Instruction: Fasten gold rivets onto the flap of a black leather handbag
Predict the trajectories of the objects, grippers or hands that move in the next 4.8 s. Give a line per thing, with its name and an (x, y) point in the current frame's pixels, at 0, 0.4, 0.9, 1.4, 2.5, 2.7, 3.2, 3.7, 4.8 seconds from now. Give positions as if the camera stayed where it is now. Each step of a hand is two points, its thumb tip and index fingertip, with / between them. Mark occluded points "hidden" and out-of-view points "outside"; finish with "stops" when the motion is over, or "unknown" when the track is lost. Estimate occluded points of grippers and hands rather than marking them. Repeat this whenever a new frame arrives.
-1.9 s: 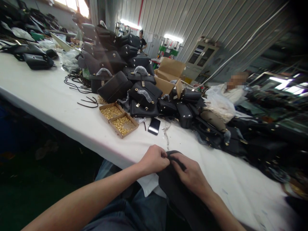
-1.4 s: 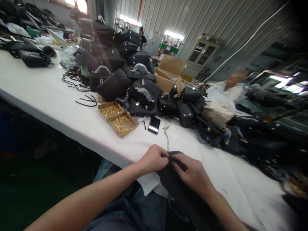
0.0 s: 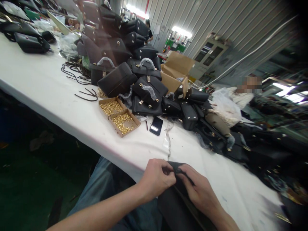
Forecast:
black leather handbag with gold clasp: (179, 202) (178, 198) (179, 188) (178, 183) (179, 185) (179, 186) (182, 191) (184, 197) (190, 206)
left hand: (173, 175)/(177, 175) (171, 178)/(174, 177) (168, 178)/(170, 179) (167, 180)/(170, 177) (165, 178)/(170, 172) (164, 176)/(170, 168) (165, 172)/(170, 173) (169, 163)/(168, 166) (170, 164)/(169, 167)
right hand: (182, 175)/(177, 170) (182, 176)/(177, 174) (182, 176)/(175, 174) (181, 177)/(177, 171) (177, 173)/(173, 168) (175, 172)/(172, 169) (178, 171)/(175, 172) (180, 168)/(176, 165) (183, 169)/(181, 161)

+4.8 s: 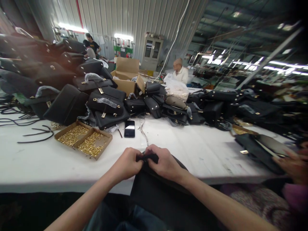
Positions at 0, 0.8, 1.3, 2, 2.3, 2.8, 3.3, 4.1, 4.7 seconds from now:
black leather handbag with gold clasp: (164, 191) (168, 187) (167, 182) (166, 179) (167, 180) (168, 178) (169, 176) stops
left hand: (140, 163)/(141, 167) (142, 159)/(142, 162) (143, 156)/(142, 159) (145, 156)/(145, 157) (144, 158)/(144, 158) (144, 156)/(143, 159) (145, 154)/(139, 156) (144, 154)/(139, 156) (146, 156)/(142, 159)
right hand: (151, 161)/(146, 156) (153, 160)/(147, 153) (151, 155)/(147, 150) (150, 154)/(147, 149) (151, 153)/(147, 150) (151, 154)/(148, 149) (151, 152)/(148, 147) stops

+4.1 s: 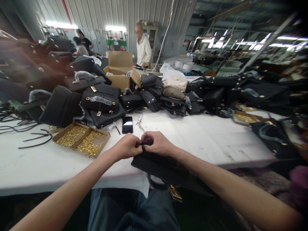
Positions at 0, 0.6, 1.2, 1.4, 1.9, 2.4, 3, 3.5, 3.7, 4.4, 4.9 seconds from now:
black leather handbag with gold clasp: (165, 168) (166, 168) (164, 168) (163, 168) (164, 166) (163, 164) (162, 165) (159, 161) stops
left hand: (140, 149)/(135, 151) (142, 151)/(137, 154) (139, 148)/(138, 153) (138, 147)/(137, 152) (140, 148)/(136, 153) (137, 149)/(136, 153) (135, 147)/(135, 150) (136, 147)/(134, 149) (136, 146)/(134, 148) (136, 147)/(134, 150) (136, 146)/(135, 141)
right hand: (145, 148)/(142, 143) (146, 146)/(142, 140) (147, 147)/(143, 142) (147, 147)/(142, 142) (146, 147)/(141, 141) (146, 148)/(140, 142) (143, 147)/(137, 141) (142, 146)/(136, 141) stops

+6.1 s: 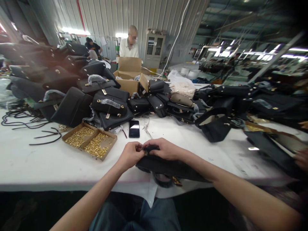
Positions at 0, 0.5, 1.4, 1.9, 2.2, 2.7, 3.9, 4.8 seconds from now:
black leather handbag with gold clasp: (168, 168) (167, 168) (164, 167) (167, 171) (167, 171) (166, 173) stops
left hand: (144, 152)/(146, 150) (143, 153)/(145, 155) (146, 153)/(146, 154) (145, 156)/(144, 154) (145, 155)/(145, 155) (143, 159)/(145, 156) (143, 162)/(145, 158) (145, 161)/(144, 159)
right hand: (151, 153)/(142, 147) (154, 150)/(144, 153) (152, 151)/(147, 157) (149, 154)/(144, 154) (148, 154)/(144, 154) (147, 155)/(143, 152) (149, 162)/(143, 153) (148, 161)/(143, 150)

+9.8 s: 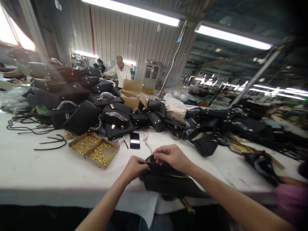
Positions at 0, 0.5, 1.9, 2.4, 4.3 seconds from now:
black leather handbag with gold clasp: (167, 178) (166, 185) (159, 182) (158, 184) hidden
small gold rivet: (154, 156) (149, 165) (145, 165) (145, 166) hidden
right hand: (154, 157)/(153, 157) (154, 166)/(151, 165) (148, 164)/(147, 167) (148, 165)/(147, 167) unknown

